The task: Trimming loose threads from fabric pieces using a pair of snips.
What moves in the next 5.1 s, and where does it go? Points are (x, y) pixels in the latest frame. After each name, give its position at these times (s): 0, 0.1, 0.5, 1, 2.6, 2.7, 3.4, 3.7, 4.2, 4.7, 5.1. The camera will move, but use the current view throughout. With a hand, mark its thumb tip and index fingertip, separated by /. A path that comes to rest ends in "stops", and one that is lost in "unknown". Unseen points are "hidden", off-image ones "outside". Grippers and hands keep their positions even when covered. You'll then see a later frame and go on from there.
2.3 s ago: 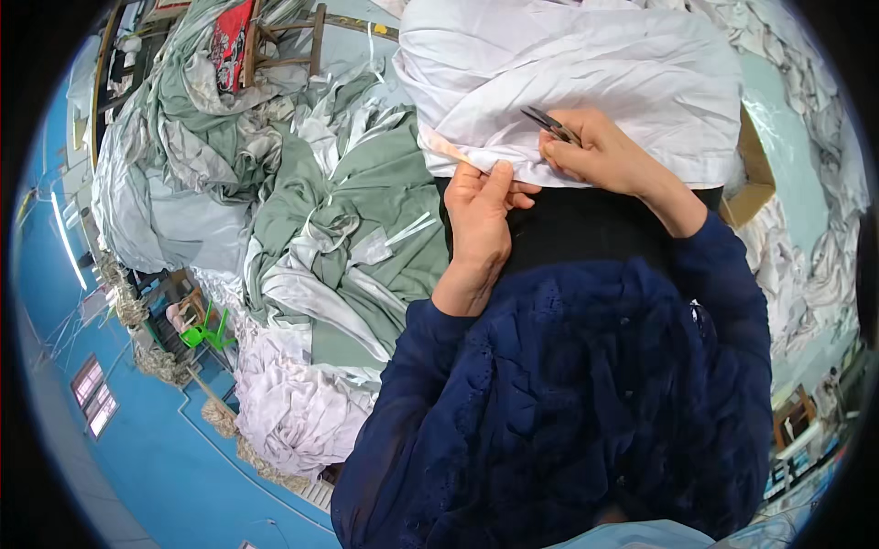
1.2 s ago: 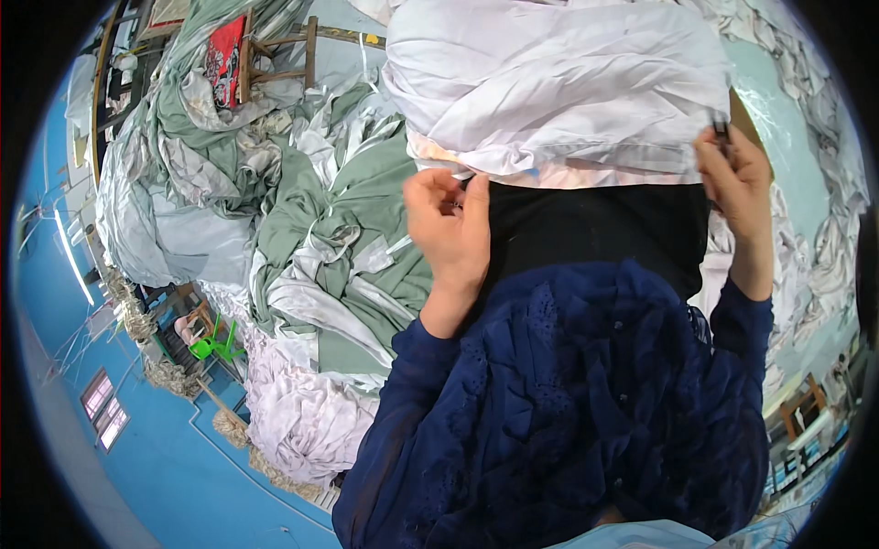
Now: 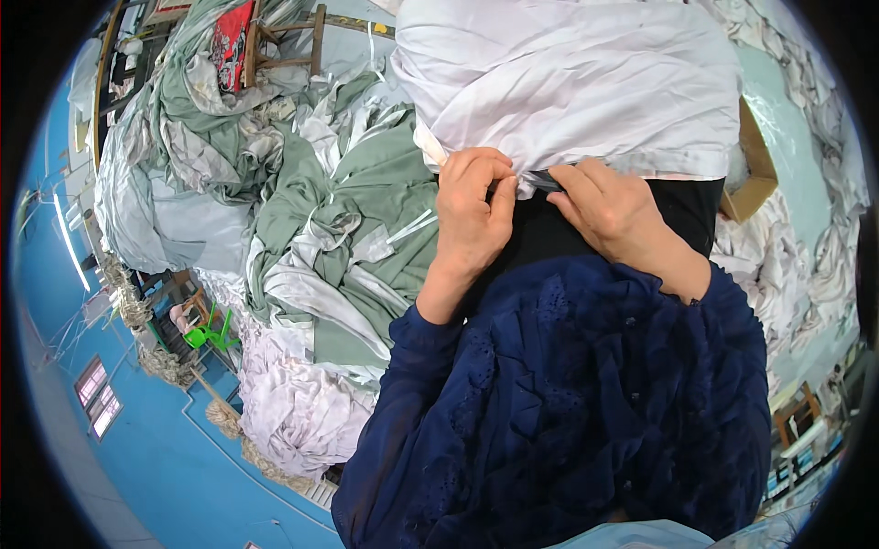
black thread snips: (548, 181) (543, 181) (533, 175) (530, 177) (492, 186) (492, 186) (512, 150) (512, 149) (541, 133) (554, 133) (543, 133)
left hand: (508, 178)/(505, 176) (507, 179)/(504, 177) (507, 180)/(504, 177) (507, 181)/(503, 178) (484, 194)/(477, 200) (484, 193)/(477, 199) (469, 160)/(468, 160) (470, 157)/(469, 155) (470, 153)/(469, 154) (471, 159)/(468, 159) (505, 166)/(498, 157)
right hand: (562, 203)/(558, 173) (559, 203)/(553, 175) (552, 199)/(544, 167) (555, 198)/(544, 169) (515, 209)/(503, 181) (516, 208)/(503, 182) (516, 165)/(512, 140) (517, 155)/(513, 138) (522, 139)/(530, 146) (532, 137)/(539, 144) (532, 142)/(536, 146)

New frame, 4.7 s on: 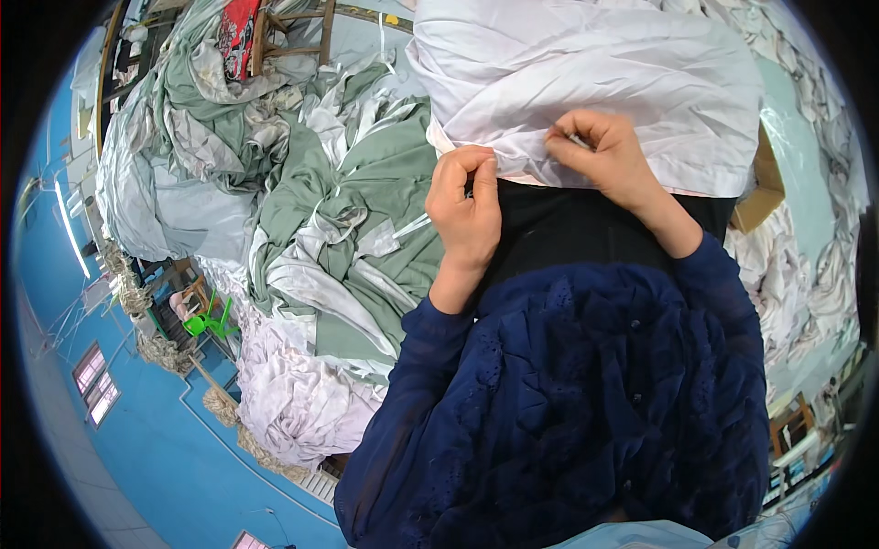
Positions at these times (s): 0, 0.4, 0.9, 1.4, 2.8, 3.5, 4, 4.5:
black thread snips: (574, 139) (563, 137) (562, 144) (521, 171) (521, 166) (542, 153) (563, 135) (550, 151)
left hand: (489, 160)/(486, 161) (522, 169)/(516, 160) (502, 165)/(498, 163) (490, 163)/(487, 167) (495, 167)/(489, 171) (502, 158)/(500, 157) stops
right hand: (552, 141)/(558, 149) (551, 146)/(554, 150) (553, 161)/(555, 151) (535, 187)/(530, 160) (545, 180)/(536, 160) (535, 165)/(543, 152) (546, 145)/(553, 156) (539, 165)/(548, 157)

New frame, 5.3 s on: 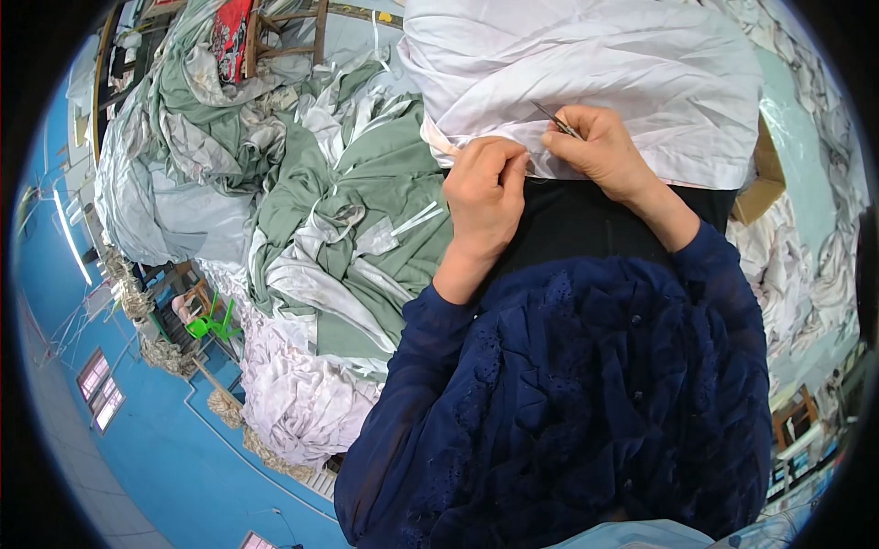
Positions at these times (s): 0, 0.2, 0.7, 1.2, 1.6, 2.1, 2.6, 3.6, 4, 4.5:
black thread snips: (563, 126) (557, 132) (547, 156) (532, 159) (554, 157) (576, 131) (533, 141) (560, 122) (557, 126) (564, 136)
left hand: (520, 156)/(516, 153) (526, 151)/(522, 148) (500, 151)/(495, 154) (505, 158)/(500, 161) (500, 146)/(496, 150) (498, 134)/(499, 138) (499, 138)/(499, 140) (514, 153)/(511, 151) (523, 149)/(514, 149) (515, 163)/(506, 165)
right hand: (544, 136)/(554, 150) (538, 142)/(548, 153) (559, 170)/(550, 140) (556, 174)/(544, 152) (548, 169)/(552, 141) (553, 141)/(561, 148) (522, 154)/(539, 145) (547, 131)/(548, 141) (544, 133)/(547, 142) (550, 142)/(557, 148)

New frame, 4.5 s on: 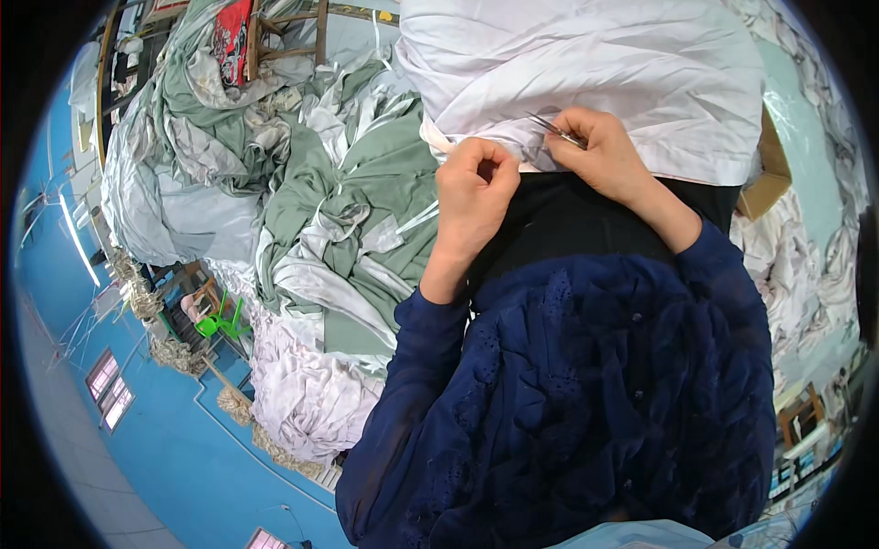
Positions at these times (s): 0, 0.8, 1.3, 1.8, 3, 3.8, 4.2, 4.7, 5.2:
black thread snips: (562, 133) (565, 143) (542, 164) (529, 166) (545, 149) (565, 160) (638, 143) (579, 153) (846, 203)
white fabric piece with peach edge: (580, 81) (577, 82) (571, 90) (572, 91) (576, 87) (585, 90) (584, 86) (601, 85) (629, 74)
left hand: (513, 161)/(503, 164) (515, 157)/(506, 158) (509, 172)/(501, 169) (507, 167)/(503, 169) (507, 166)/(498, 167) (522, 167)/(513, 167) (519, 165)/(509, 166) (517, 162)/(508, 164) (741, 143)/(736, 136)
right hand: (548, 140)/(555, 145) (555, 151)/(561, 148) (558, 177)/(553, 152) (550, 177)/(543, 156) (539, 162)/(548, 145) (564, 169)/(580, 165) (617, 156)/(625, 161) (577, 165)/(589, 165) (824, 192)/(822, 192)

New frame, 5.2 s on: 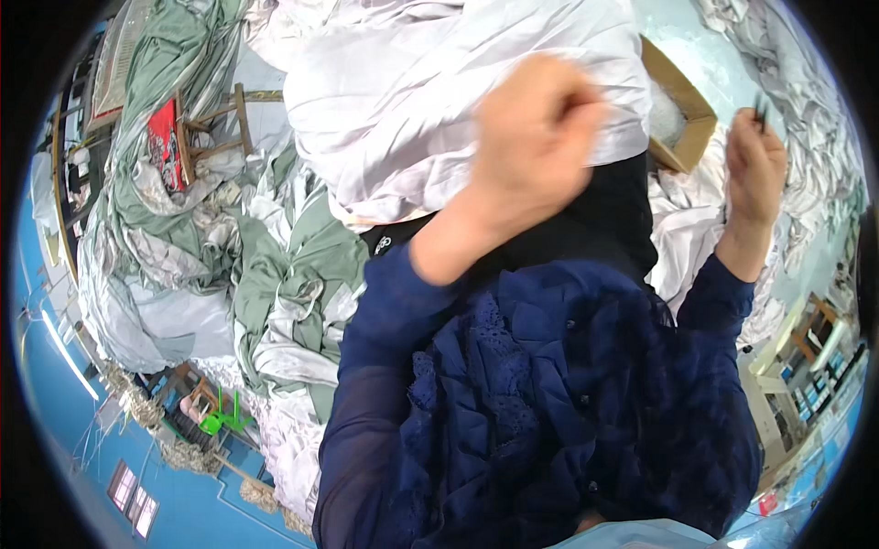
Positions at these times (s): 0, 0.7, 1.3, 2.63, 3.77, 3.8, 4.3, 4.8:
black thread snips: (761, 113) (700, 93) (630, 81) hidden (645, 95) (646, 97) (524, 87) (509, 86)
white fabric piece with peach edge: (460, 107) (424, 100) (424, 87) (446, 64) (426, 73) (429, 71) (438, 75) (439, 76)
left hand: (596, 117)/(587, 113) (496, 108)/(505, 65) (351, 204)/(347, 188) (324, 196)/(312, 187) (338, 211)/(332, 207) (340, 209)/(336, 202) (476, 108)/(487, 108) (480, 112)/(483, 102)
right hand: (732, 114)/(730, 115) (630, 157)/(626, 120) (625, 76)/(613, 56) (657, 73)/(660, 52) (645, 93)/(636, 73) (645, 95)/(634, 74) (515, 91)/(506, 76) (490, 97)/(498, 94)

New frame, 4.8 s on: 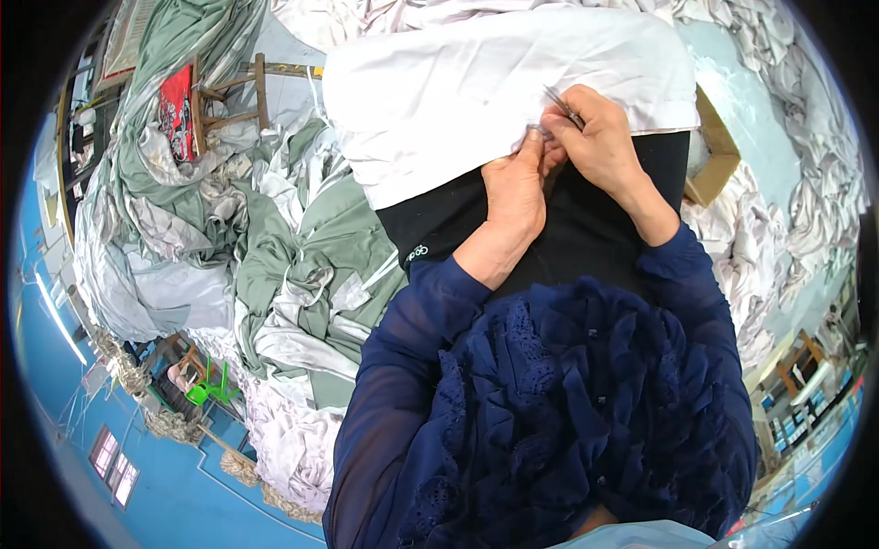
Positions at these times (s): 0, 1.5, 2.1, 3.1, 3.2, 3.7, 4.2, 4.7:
black thread snips: (567, 110) (612, 122) (649, 126) (638, 140) (649, 136) (515, 158) (470, 152) (446, 167)
white fabric piece with peach edge: (505, 91) (479, 93) (492, 89) (475, 92) (477, 89) (484, 85) (483, 84) (476, 86)
left hand: (533, 130)/(537, 120) (544, 131)/(559, 139) (419, 175)/(391, 162) (385, 186)/(375, 191) (414, 180)/(391, 182) (409, 188)/(405, 196) (421, 173)/(407, 179) (427, 203)/(416, 212)
right hand: (546, 118)/(554, 115) (603, 120)/(601, 88) (647, 126)/(631, 104) (634, 137)/(628, 107) (632, 139)/(628, 107) (515, 170)/(502, 134) (474, 164)/(467, 140) (457, 176)/(441, 155)

